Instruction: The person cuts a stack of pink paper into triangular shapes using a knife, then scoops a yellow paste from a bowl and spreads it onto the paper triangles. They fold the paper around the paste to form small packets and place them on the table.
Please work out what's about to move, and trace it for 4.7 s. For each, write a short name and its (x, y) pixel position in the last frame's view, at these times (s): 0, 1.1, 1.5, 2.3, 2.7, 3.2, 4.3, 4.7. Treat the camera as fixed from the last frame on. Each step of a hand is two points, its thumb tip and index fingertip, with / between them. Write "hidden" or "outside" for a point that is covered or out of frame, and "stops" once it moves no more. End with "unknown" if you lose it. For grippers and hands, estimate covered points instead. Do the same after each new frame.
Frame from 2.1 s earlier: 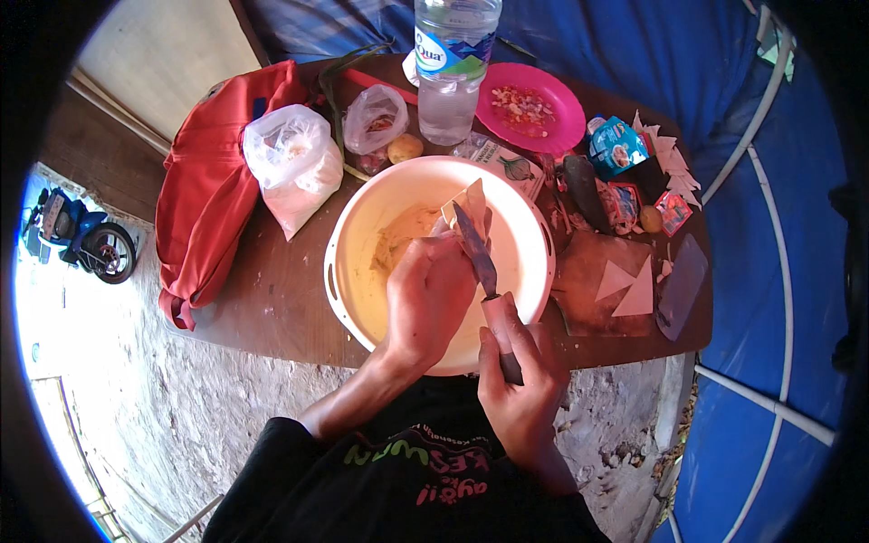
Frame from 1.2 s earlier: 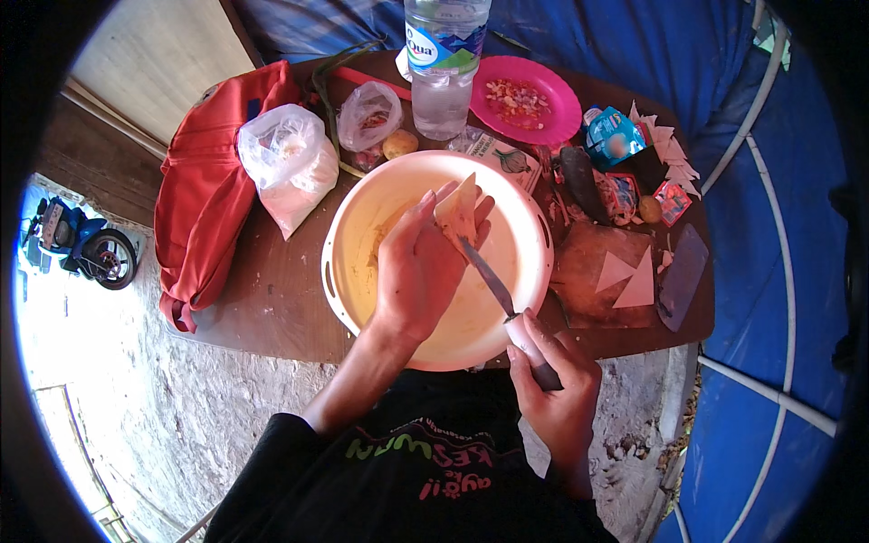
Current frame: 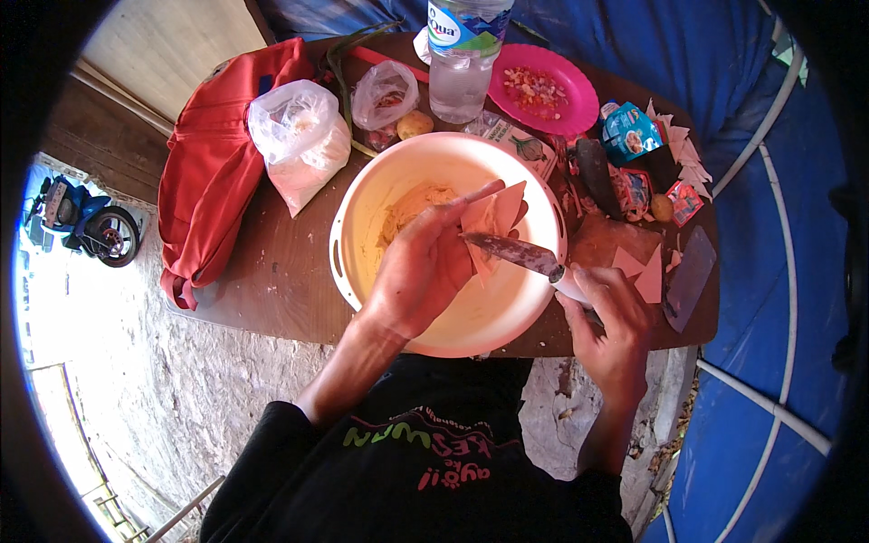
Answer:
knife with pink and gray handle: (554, 271) (561, 266) (553, 261) (565, 247) (435, 258) (441, 252) (516, 218) (563, 215)
pink triangular wrapper with yellow paste: (492, 223) (484, 244) (475, 246) (374, 180) (368, 168) (365, 169) (396, 213) (409, 216)
left hand: (456, 199)/(499, 186) (446, 213)/(491, 205) (444, 219)/(484, 209) (339, 169)/(385, 148) (329, 168)/(366, 133) (327, 168)/(362, 133) (357, 190)/(405, 165) (370, 192)/(421, 171)
right hand: (567, 297)/(576, 268) (568, 292)/(580, 265) (565, 292)/(569, 268) (578, 283)/(585, 254) (480, 263)/(478, 249) (458, 254)/(458, 247) (538, 243)/(534, 212) (584, 241)/(580, 216)

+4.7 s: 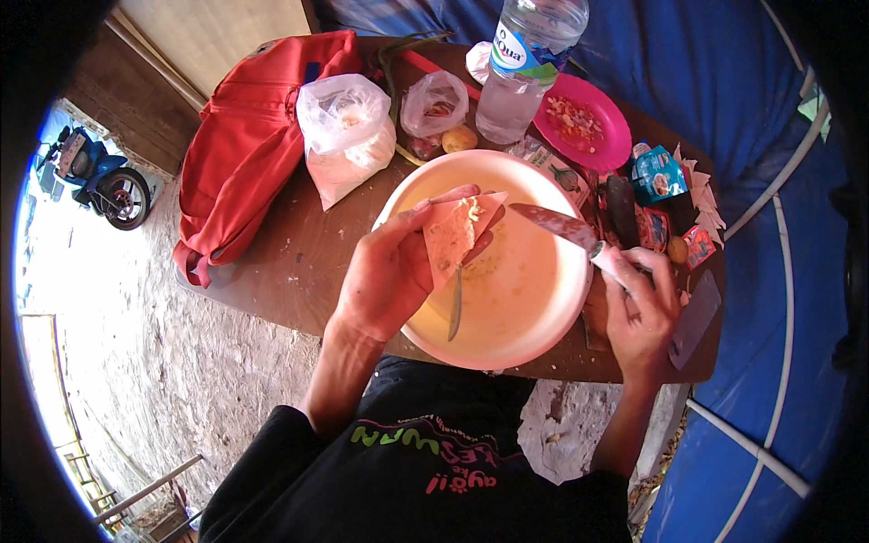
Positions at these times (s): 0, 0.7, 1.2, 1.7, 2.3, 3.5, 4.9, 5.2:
knife with pink and gray handle: (596, 248) (582, 281) (580, 280) (580, 286) (589, 286) (556, 277) (599, 269) (599, 269)
pink triangular wrapper with yellow paste: (456, 229) (488, 284) (486, 298) (486, 306) (480, 311) (471, 256) (537, 270) (550, 268)
left hand: (423, 199)/(471, 187) (461, 298)/(519, 266) (454, 316)/(515, 282) (457, 315)/(501, 291) (460, 303)/(490, 297) (447, 236)/(496, 206) (517, 235)/(556, 237) (518, 273)/(536, 255)
right hand: (611, 275)/(612, 252) (614, 296)/(607, 269) (610, 283)/(599, 264) (609, 282)/(595, 273) (618, 280)/(605, 271) (563, 304)/(574, 273) (576, 277)/(573, 257) (584, 283)/(584, 262)

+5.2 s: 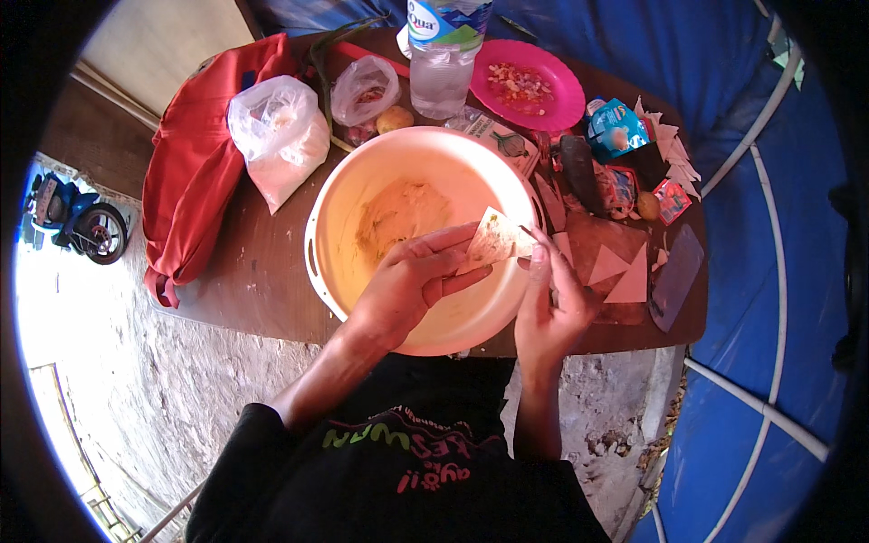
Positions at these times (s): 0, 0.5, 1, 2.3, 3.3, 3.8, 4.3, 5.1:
pink triangular wrapper with yellow paste: (496, 240) (472, 233) (472, 243) (489, 289) (668, 141) (658, 131) hidden hidden
left hand: (460, 250)/(483, 229) (463, 262)/(472, 215) (460, 268)/(470, 221) (466, 292)/(469, 274) (392, 264)/(383, 268) (382, 258)/(382, 263) (274, 352)/(282, 361) (363, 320)/(358, 330)
right hand: (534, 252)/(532, 229) (487, 263)/(488, 231) (495, 272)/(492, 232) (489, 310)/(492, 282) (668, 140)/(673, 143) (656, 137)/(662, 136) (647, 304)/(642, 307) (574, 320)/(574, 325)

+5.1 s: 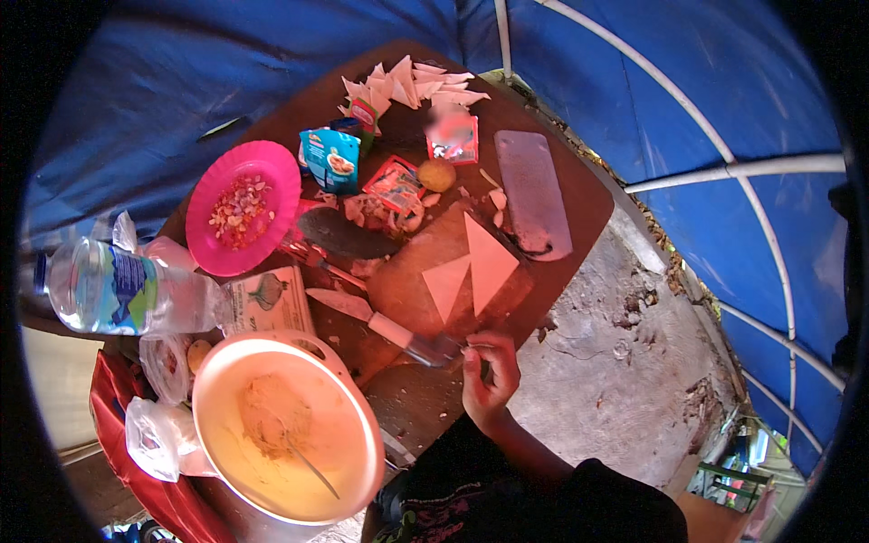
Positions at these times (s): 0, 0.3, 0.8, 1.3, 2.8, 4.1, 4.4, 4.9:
left hand: (361, 441)/(366, 451) (363, 460)/(370, 468) (364, 481)/(371, 489) (358, 510)/(365, 518) outside outside outside outside
right hand: (468, 349)/(472, 353) (481, 353)/(481, 352) (488, 350)/(490, 349) (487, 351)/(484, 348) (700, 465)/(696, 475) unknown

